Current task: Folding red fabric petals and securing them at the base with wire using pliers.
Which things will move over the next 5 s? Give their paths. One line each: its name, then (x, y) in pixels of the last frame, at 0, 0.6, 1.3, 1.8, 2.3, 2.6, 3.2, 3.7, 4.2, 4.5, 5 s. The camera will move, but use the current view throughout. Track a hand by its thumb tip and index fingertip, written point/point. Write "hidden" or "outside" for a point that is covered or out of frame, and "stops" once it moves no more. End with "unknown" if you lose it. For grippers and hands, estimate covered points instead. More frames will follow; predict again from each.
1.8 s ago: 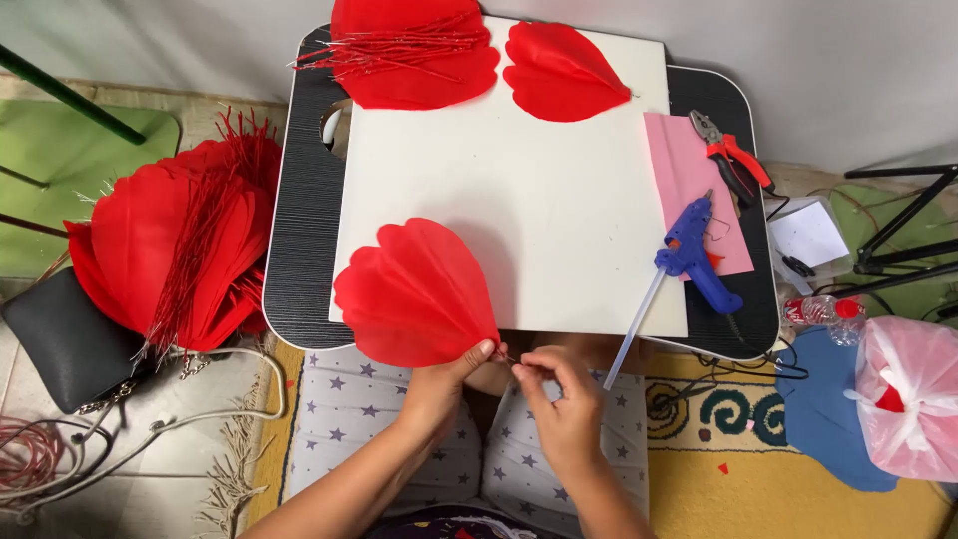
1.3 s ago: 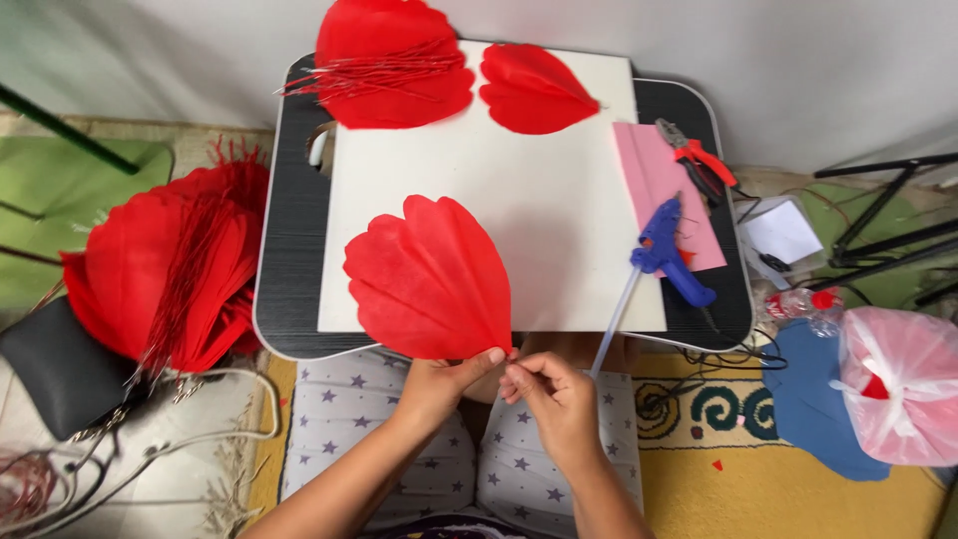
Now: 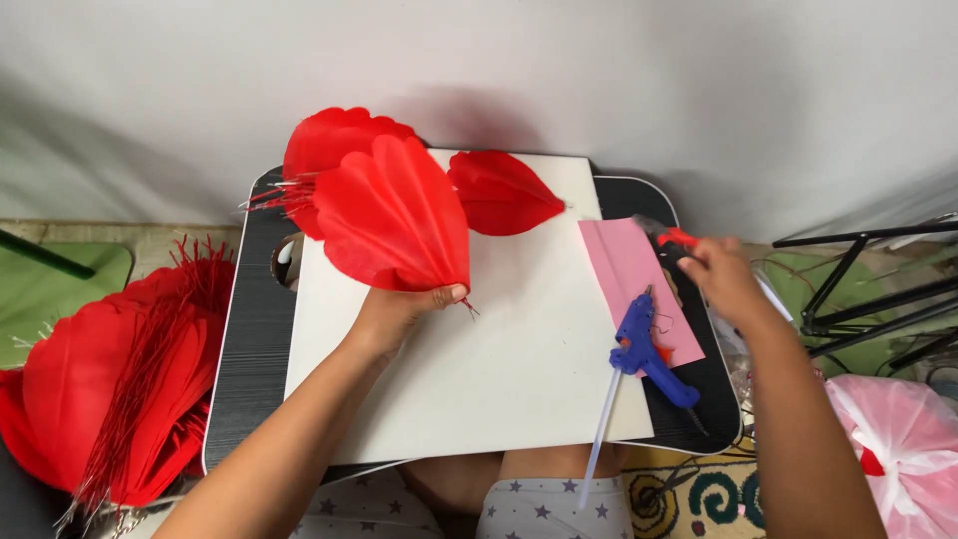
red fabric petal with wire: (394, 214) (439, 242) (443, 248) (442, 255) (468, 278) (454, 275) (444, 264) (446, 257) (417, 253) (419, 242) (437, 260)
red and black pliers: (674, 238) (517, 432) (504, 436) (497, 444) (512, 452) (513, 451) (511, 439) (535, 429) (523, 389) (537, 402) (529, 460)
left hand: (482, 292)/(450, 261) (473, 344)/(467, 322) (467, 346)/(468, 322) (469, 359)/(469, 345) (467, 380)/(483, 346) (470, 378)/(467, 371) (484, 355)/(478, 347) (493, 350)/(485, 326) (486, 322)/(474, 313) (480, 325)/(474, 301) (479, 376)/(483, 356)
right hand: (684, 263)/(696, 265) (552, 465)/(519, 444) (544, 468)/(504, 437) (544, 471)/(498, 448) (554, 474)/(510, 460) (554, 477)/(508, 459) (539, 475)/(502, 447) (539, 454)/(538, 404) (539, 399)/(539, 379) (516, 449)/(561, 385) (550, 484)/(501, 435)

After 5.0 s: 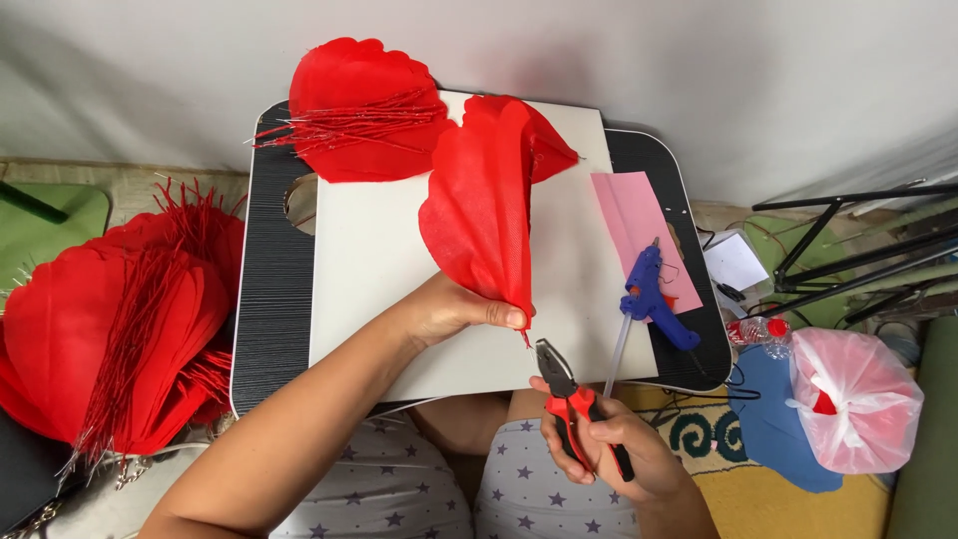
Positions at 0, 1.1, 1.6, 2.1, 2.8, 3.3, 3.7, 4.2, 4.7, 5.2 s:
red fabric petal with wire: (479, 207) (479, 199) (492, 214) (508, 227) (491, 208) (454, 212) (474, 201) (460, 203) (447, 243) (447, 243)
red and black pliers: (570, 401) (585, 397) (562, 407) (558, 417) (571, 378) (576, 340) (566, 372) (577, 417) (577, 396) (567, 379)
left hand: (526, 321)/(523, 304) (530, 309)/(521, 287) (533, 328)/(531, 302) (537, 345)/(536, 330) (543, 304)/(530, 293) (524, 275)/(505, 255) (533, 283)/(522, 261) (531, 313)/(536, 306) (533, 303)/(542, 301) (531, 290)/(536, 294)
right hand: (589, 423)/(532, 382) (581, 417)/(603, 458) (555, 425)/(538, 434) (572, 419)/(538, 438) (576, 391)/(561, 367) (563, 349)/(594, 319) (575, 378)/(549, 358) (605, 399)/(573, 414) (608, 386)/(559, 405) (590, 373)/(574, 420)

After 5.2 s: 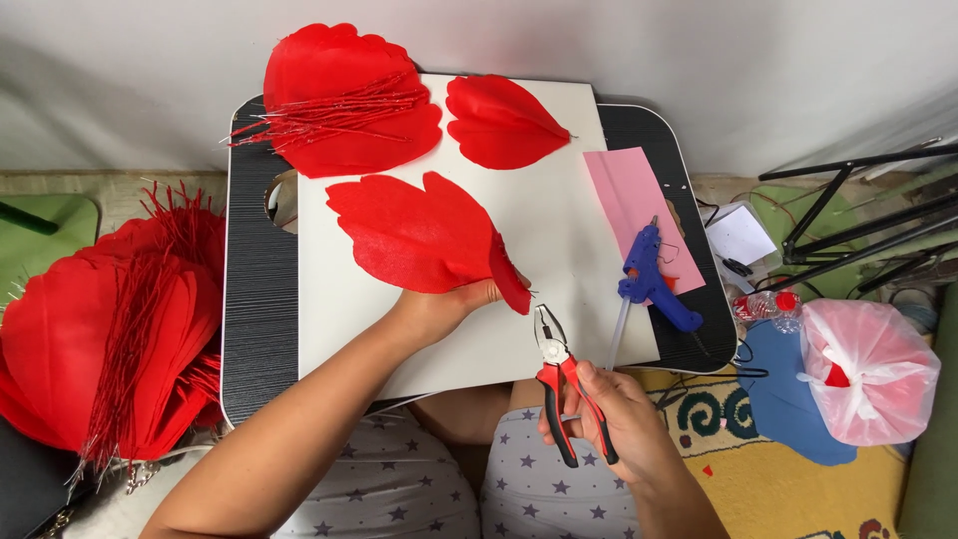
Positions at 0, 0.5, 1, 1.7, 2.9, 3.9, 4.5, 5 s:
red fabric petal with wire: (424, 237) (413, 232) (427, 261) (428, 273) (446, 193) (463, 211) (444, 177) (475, 205)
red and black pliers: (560, 370) (553, 352) (550, 349) (556, 357) (568, 350) (539, 411) (586, 396) (549, 402)
left hand: (515, 281)/(521, 284) (510, 271)/(515, 276) (509, 286)/(521, 290) (495, 290)/(528, 305) (518, 285)/(502, 269) (495, 344)/(502, 339) (502, 306)/(507, 297) (507, 332)/(512, 320)
right hand: (583, 362)/(569, 412) (574, 346)/(577, 404) (569, 341)/(554, 407) (580, 351)/(578, 401) (552, 368)/(569, 366) (565, 399)/(570, 441) (608, 389)/(575, 396) (567, 399)/(530, 409)

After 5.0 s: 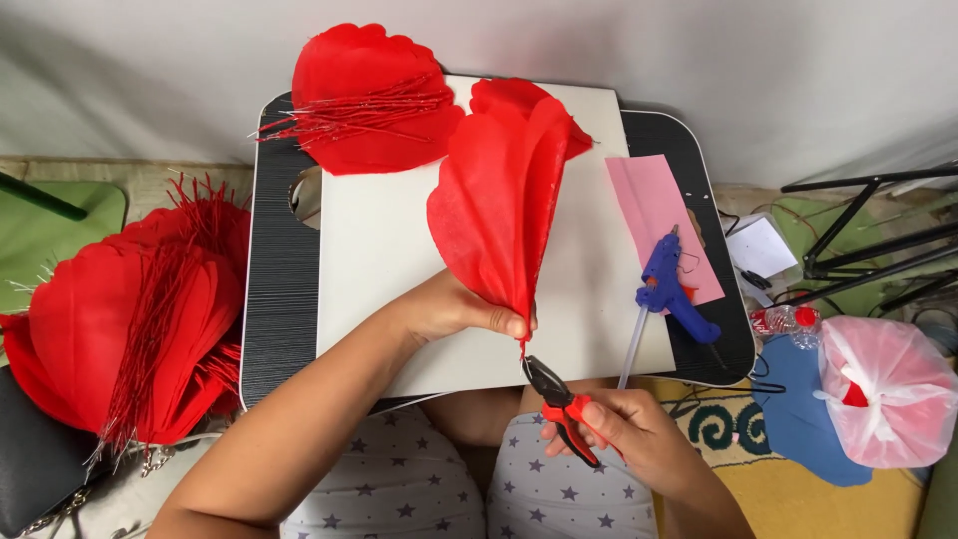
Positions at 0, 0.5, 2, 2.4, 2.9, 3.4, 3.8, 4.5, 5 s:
red fabric petal with wire: (498, 207) (516, 212) (519, 209) (462, 188) (479, 179) (457, 188) (435, 251) (465, 236) (472, 191)
red and black pliers: (564, 407) (571, 408) (574, 369) (560, 316) (575, 351) (585, 373) (592, 366) (592, 290) (541, 309)
left hand: (526, 335)/(530, 323) (539, 335)/(534, 325) (543, 307)/(522, 290) (523, 264)/(499, 258) (532, 270)/(511, 250) (527, 301)/(531, 292) (516, 288)/(533, 301) (552, 322)/(546, 291) (545, 277)/(525, 263)
right hand: (583, 405)/(544, 413) (587, 403)/(553, 420) (563, 389)/(574, 352) (584, 323)/(571, 306) (555, 393)/(598, 326) (603, 378)/(592, 396) (603, 376)/(577, 381) (548, 343)/(585, 336) (550, 299)/(547, 310)

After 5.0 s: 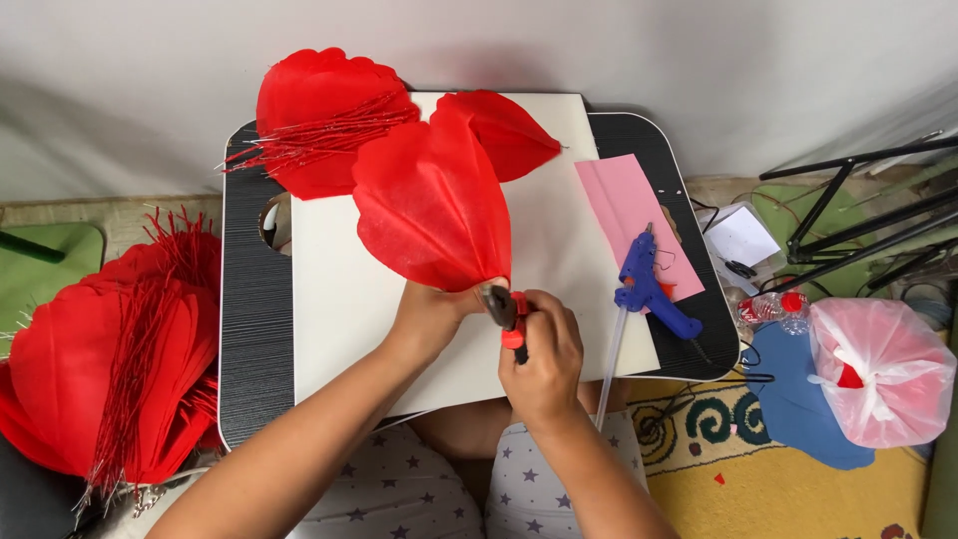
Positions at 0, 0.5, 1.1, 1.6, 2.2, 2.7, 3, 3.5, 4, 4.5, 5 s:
red fabric petal with wire: (434, 207) (401, 303) (452, 412) (461, 423) (445, 421) (420, 402) (358, 282) (410, 206) (393, 192) (360, 182) (414, 314)
red and black pliers: (510, 319) (536, 362) (539, 352) (534, 345) (534, 348) (532, 349) (534, 339) (554, 314) (547, 332) (563, 339) (529, 377)
left hand: (513, 287)/(494, 274) (483, 280)/(491, 280) (493, 297)/(506, 296) (492, 298)/(507, 293) (496, 307)/(512, 304) (480, 299)/(504, 302) (481, 286)/(482, 277) (488, 268)/(469, 252) (485, 264)/(476, 273) (478, 264)/(475, 266) (477, 280)/(501, 295)
right hand: (519, 308)/(517, 320) (567, 367)/(539, 415) (551, 365)/(531, 391) (552, 356)/(540, 380) (548, 364)/(546, 396) (544, 366)/(523, 371) (529, 362)/(518, 320) (572, 313)/(550, 298) (537, 358)/(581, 340) (565, 362)/(569, 360) (563, 387)/(532, 382)

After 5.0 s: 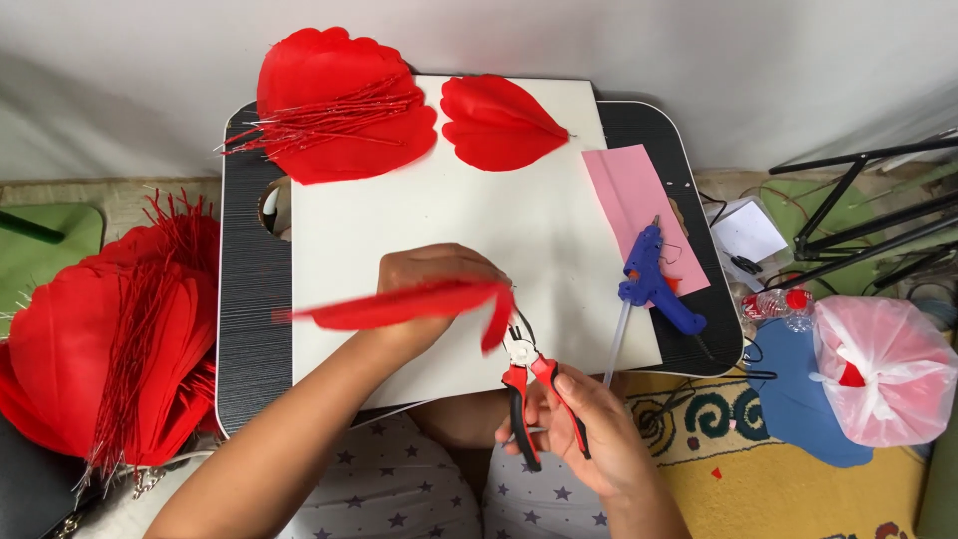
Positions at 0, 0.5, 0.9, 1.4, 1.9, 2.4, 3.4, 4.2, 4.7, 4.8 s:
red fabric petal with wire: (412, 305) (391, 215) (416, 207) (459, 183) (474, 195) (505, 213) (541, 233) (561, 217) (510, 204) (516, 203)
red and black pliers: (528, 371) (534, 433) (521, 429) (534, 400) (561, 350) (574, 267) (661, 240) (688, 208) (604, 280) (563, 293)
left hand: (477, 272)/(502, 288) (457, 336)/(452, 335) (458, 344)/(464, 335) (485, 290)/(478, 283) (485, 313)/(472, 291) (506, 313)/(505, 295) (514, 334)/(518, 306) (514, 293)/(523, 292) (510, 310)/(503, 297) (510, 309)/(506, 294)
right hand: (563, 383)/(531, 377) (559, 417)/(570, 462) (540, 421)/(520, 411) (518, 423)/(508, 407) (557, 368)/(568, 356) (530, 263)/(582, 213) (625, 242)/(678, 214) (636, 216)/(680, 169) (546, 293)/(600, 250) (515, 312)/(558, 263)

